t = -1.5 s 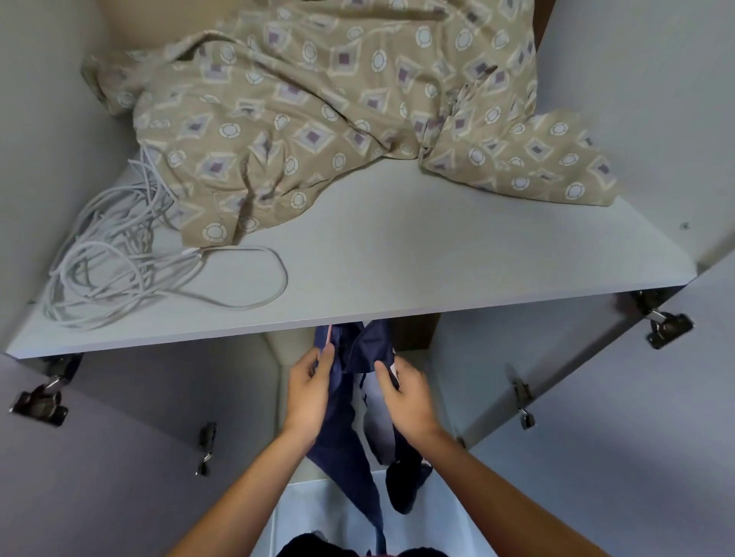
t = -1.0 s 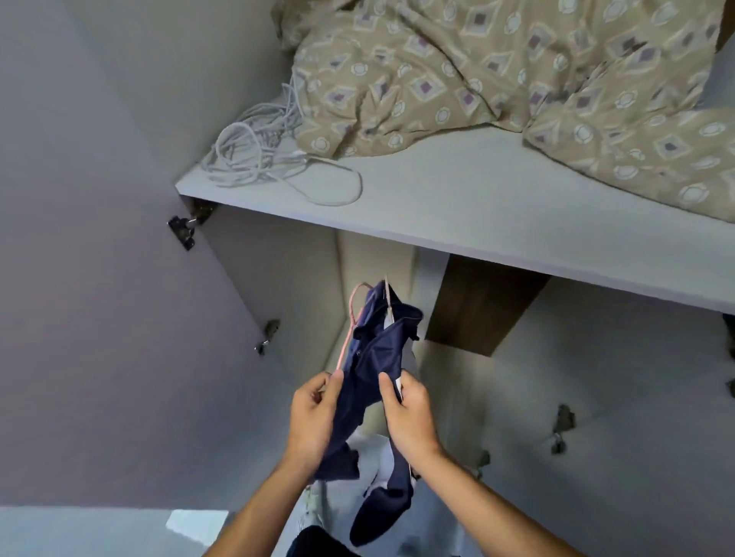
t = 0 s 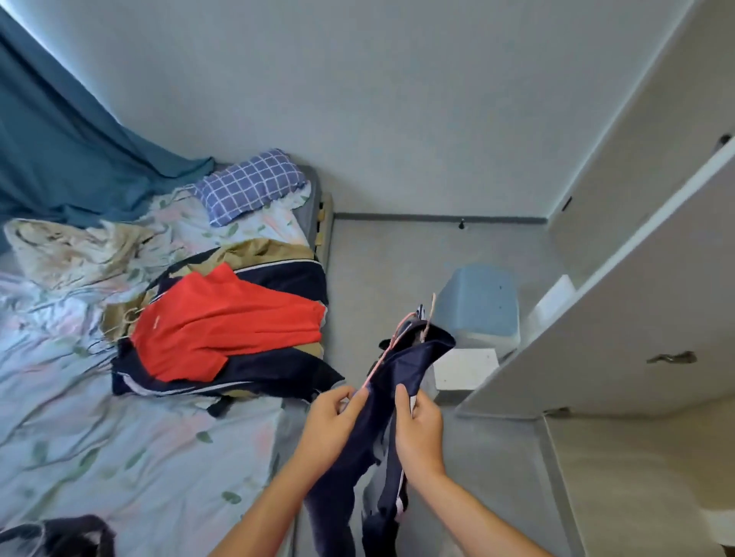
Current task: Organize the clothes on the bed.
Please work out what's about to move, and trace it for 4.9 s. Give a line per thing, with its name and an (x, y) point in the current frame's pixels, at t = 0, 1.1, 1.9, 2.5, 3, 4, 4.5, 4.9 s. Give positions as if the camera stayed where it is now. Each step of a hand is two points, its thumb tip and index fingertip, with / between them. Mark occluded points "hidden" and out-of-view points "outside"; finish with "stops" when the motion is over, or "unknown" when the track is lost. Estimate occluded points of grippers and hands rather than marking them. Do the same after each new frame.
navy and white track jacket on hanger: (393, 442) (319, 214) (235, 223) (208, 287) (205, 295) (221, 216) (279, 168) (318, 123)
blue trousers on pink hanger: (345, 465) (301, 282) (204, 270) (155, 338) (208, 307) stops
left hand: (368, 386)/(344, 416) (271, 237)/(278, 250) (161, 243)/(172, 262) (122, 347)/(128, 346) (133, 341)/(132, 349) (165, 237)/(167, 260) (230, 179)/(226, 203) (274, 112)/(276, 124)
right hand: (400, 389)/(402, 418) (307, 221)/(317, 235) (198, 215)/(200, 226) (175, 284)/(173, 288) (181, 271)/(178, 268) (222, 201)/(226, 193) (281, 139)/(290, 141) (321, 98)/(325, 97)

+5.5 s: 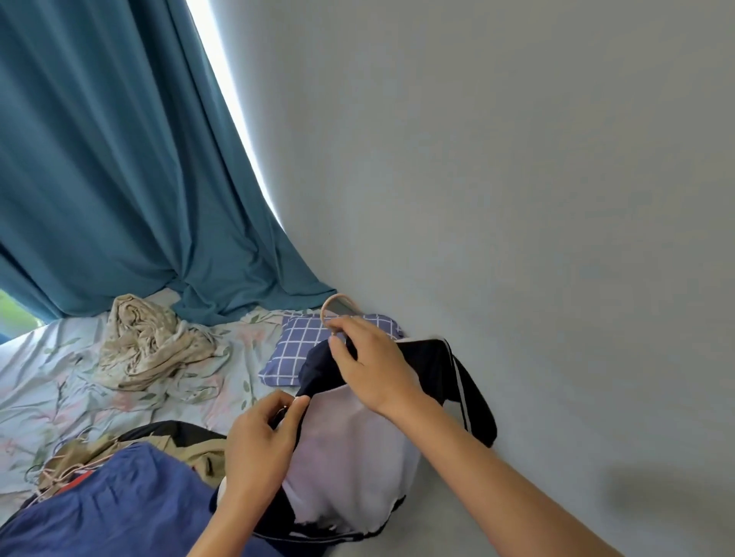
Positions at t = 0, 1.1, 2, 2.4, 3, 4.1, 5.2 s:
navy and white track jacket on hanger: (356, 448) (315, 325) (337, 337) (318, 401) (329, 372) (294, 378) (294, 378)
blue trousers on pink hanger: (126, 511) (126, 511) (126, 511) (126, 511) (126, 511) (126, 511) (91, 553)
left hand: (302, 398)/(299, 420) (266, 289)/(251, 272) (287, 340)/(271, 376) (254, 408)/(240, 453) (252, 360)/(252, 375) (168, 460)/(154, 458) (2, 531)/outside
right hand: (333, 336)/(326, 326) (297, 229)/(292, 244) (332, 269)/(327, 276) (339, 329)/(360, 330) (322, 307)/(339, 310) (220, 400)/(218, 398) (102, 447)/(121, 445)

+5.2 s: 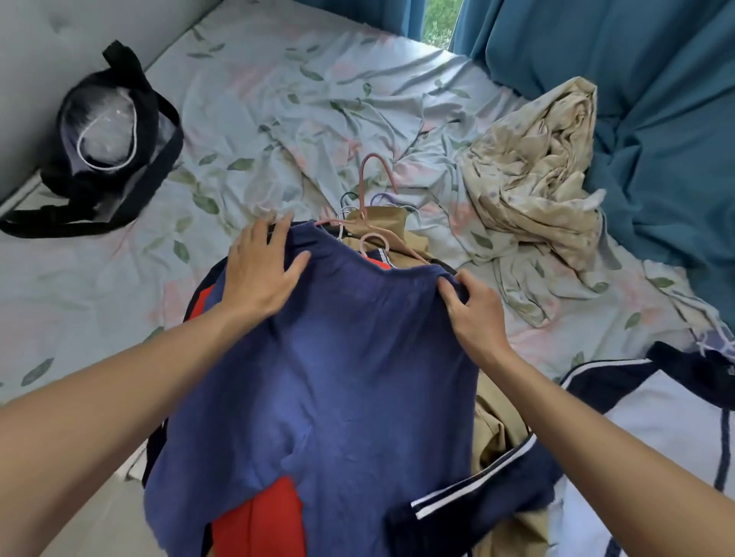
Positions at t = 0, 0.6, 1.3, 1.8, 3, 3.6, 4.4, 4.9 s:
blue trousers on pink hanger: (333, 390) outside hidden hidden outside (57, 240) (94, 219) (94, 219)
red polo shirt on hanger: (262, 523) (262, 523) (262, 523) (262, 523) (262, 523) (262, 523) (317, 393) (309, 387)
right hand: (443, 279)/(458, 302) outside unknown

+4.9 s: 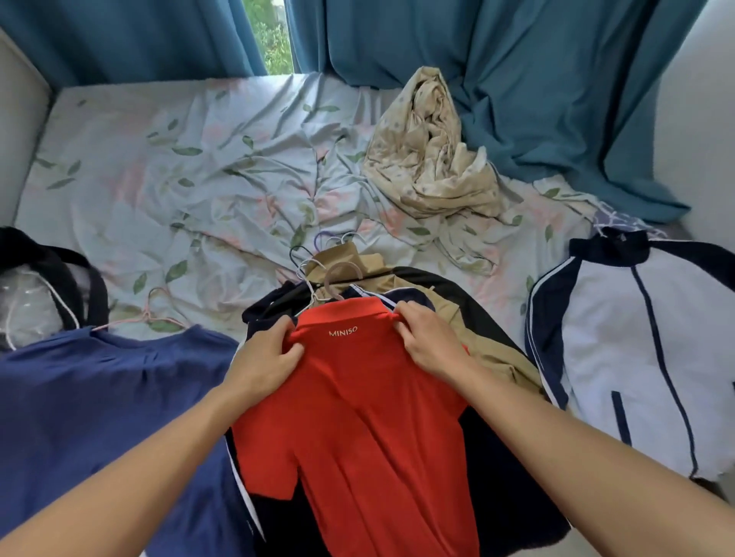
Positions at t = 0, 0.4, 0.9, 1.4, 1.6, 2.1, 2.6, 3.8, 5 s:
red polo shirt on hanger: (367, 431) outside hidden hidden hidden outside outside (596, 310) (596, 310)
navy striped track pants on hanger: (505, 482) (505, 482) (505, 482) (505, 482) (505, 482) (505, 482) (505, 482) (505, 482) (353, 424)
left hand: (298, 346)/(287, 346) (159, 369)/(104, 381) unknown
right hand: (396, 323)/(399, 324) (495, 352)/(455, 315) unknown

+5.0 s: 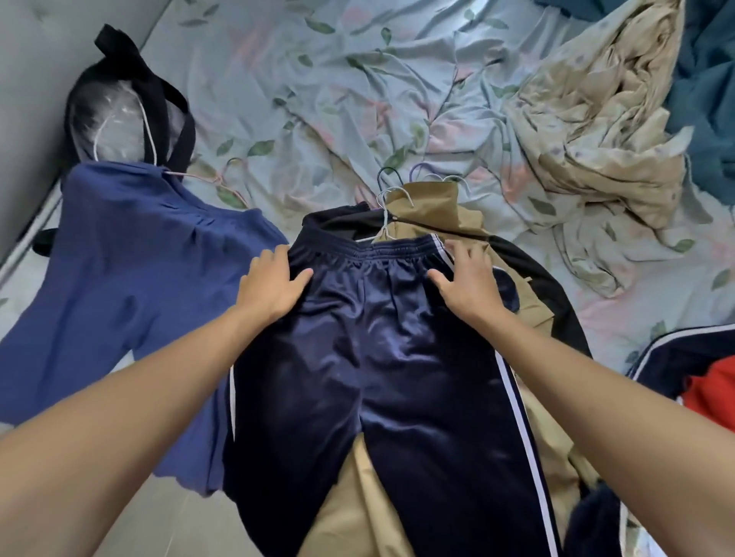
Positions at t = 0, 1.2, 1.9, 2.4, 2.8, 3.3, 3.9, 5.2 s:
navy striped track pants on hanger: (367, 379) outside hidden hidden hidden outside (93, 244) (192, 241)
khaki and black hooded jacket on hanger: (528, 333) (528, 333) (528, 333) (528, 333) (528, 333) (528, 333) (528, 333) (411, 374)
left hand: (309, 270)/(288, 255) outside unknown
right hand: (431, 271)/(448, 248) outside unknown

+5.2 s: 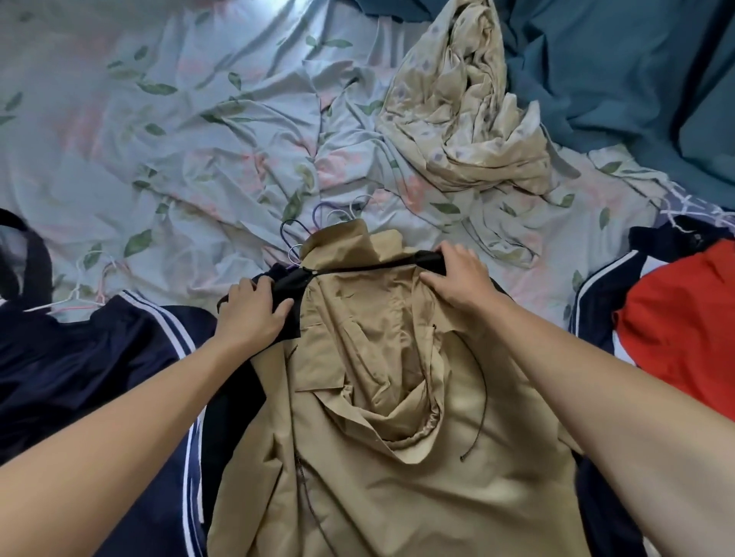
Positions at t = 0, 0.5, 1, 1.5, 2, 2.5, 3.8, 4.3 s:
khaki and black hooded jacket on hanger: (390, 419) (408, 450) outside outside outside outside outside outside
left hand: (289, 299)/(268, 291) (280, 348)/(248, 369) unknown
right hand: (420, 272)/(436, 259) (518, 344)/(578, 372) unknown

